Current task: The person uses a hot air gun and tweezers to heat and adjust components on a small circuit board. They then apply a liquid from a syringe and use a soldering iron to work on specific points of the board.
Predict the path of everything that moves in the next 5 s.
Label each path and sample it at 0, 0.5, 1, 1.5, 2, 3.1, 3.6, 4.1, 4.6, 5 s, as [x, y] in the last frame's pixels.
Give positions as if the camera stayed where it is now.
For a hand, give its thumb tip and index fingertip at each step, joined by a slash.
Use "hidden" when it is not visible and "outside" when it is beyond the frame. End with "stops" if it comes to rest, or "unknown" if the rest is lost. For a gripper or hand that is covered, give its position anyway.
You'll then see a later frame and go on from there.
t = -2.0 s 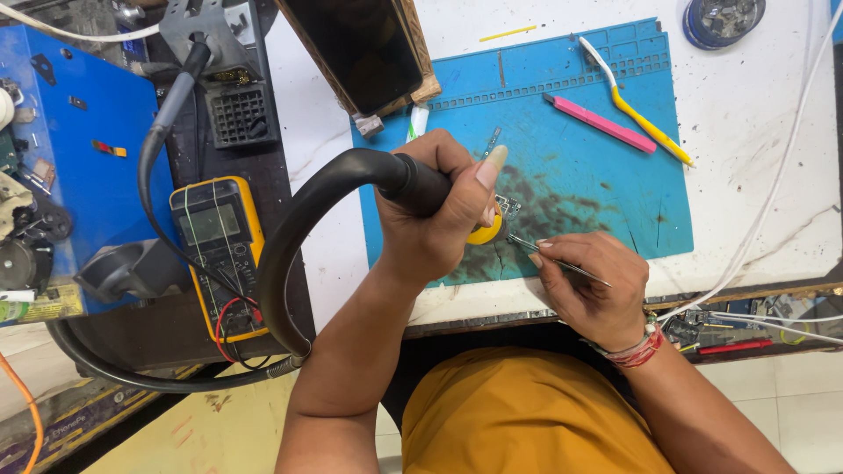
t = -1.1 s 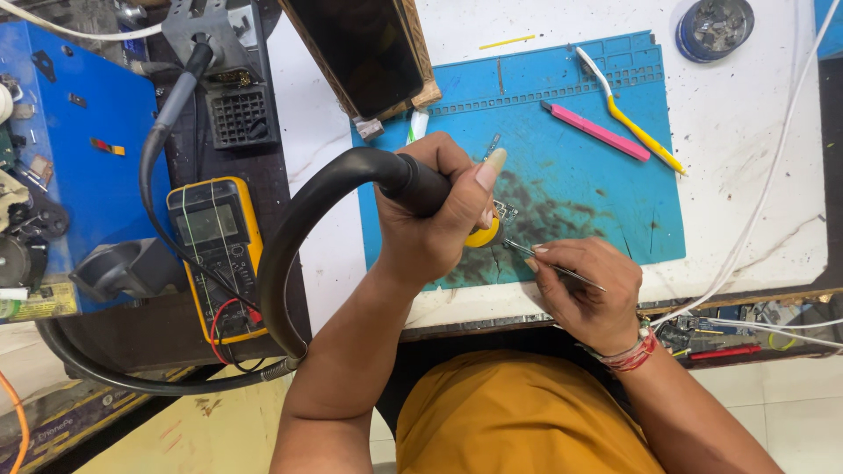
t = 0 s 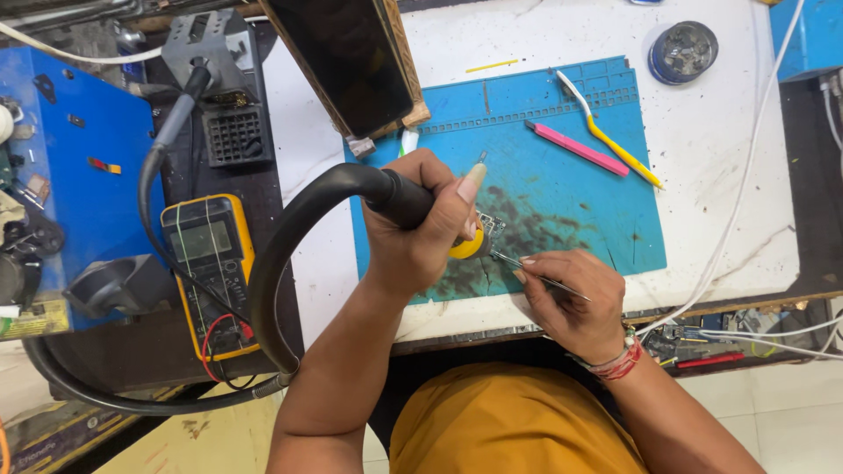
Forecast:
black hot air gun with yellow collar: [414, 205] [414, 206] [415, 206] [420, 214] [408, 205] [401, 192] [413, 197] stops

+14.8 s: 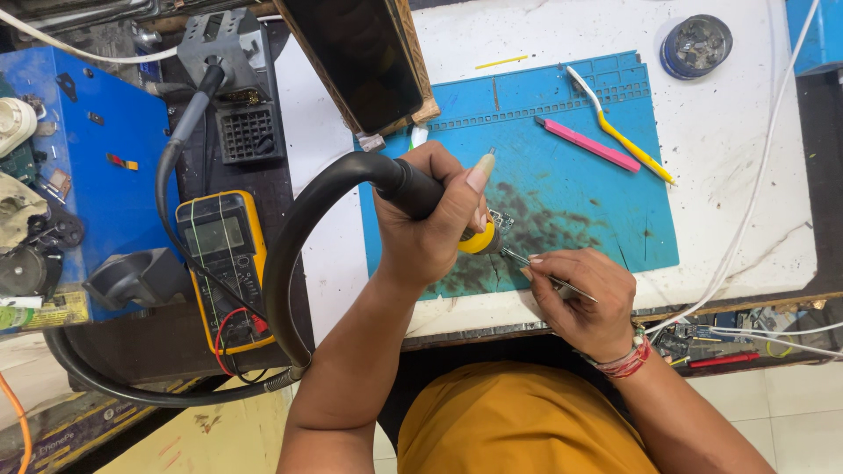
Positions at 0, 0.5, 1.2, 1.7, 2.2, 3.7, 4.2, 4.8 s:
black hot air gun with yellow collar: [419, 194] [430, 201] [478, 197] [479, 198] [474, 196] [472, 199] [469, 198] [464, 198]
left hand: [480, 173]/[460, 201] [492, 180]/[472, 207] [548, 181]/[508, 214] [546, 182]/[509, 213] [540, 181]/[508, 212] [539, 183]/[505, 214] [534, 184]/[504, 214] [529, 184]/[502, 212]

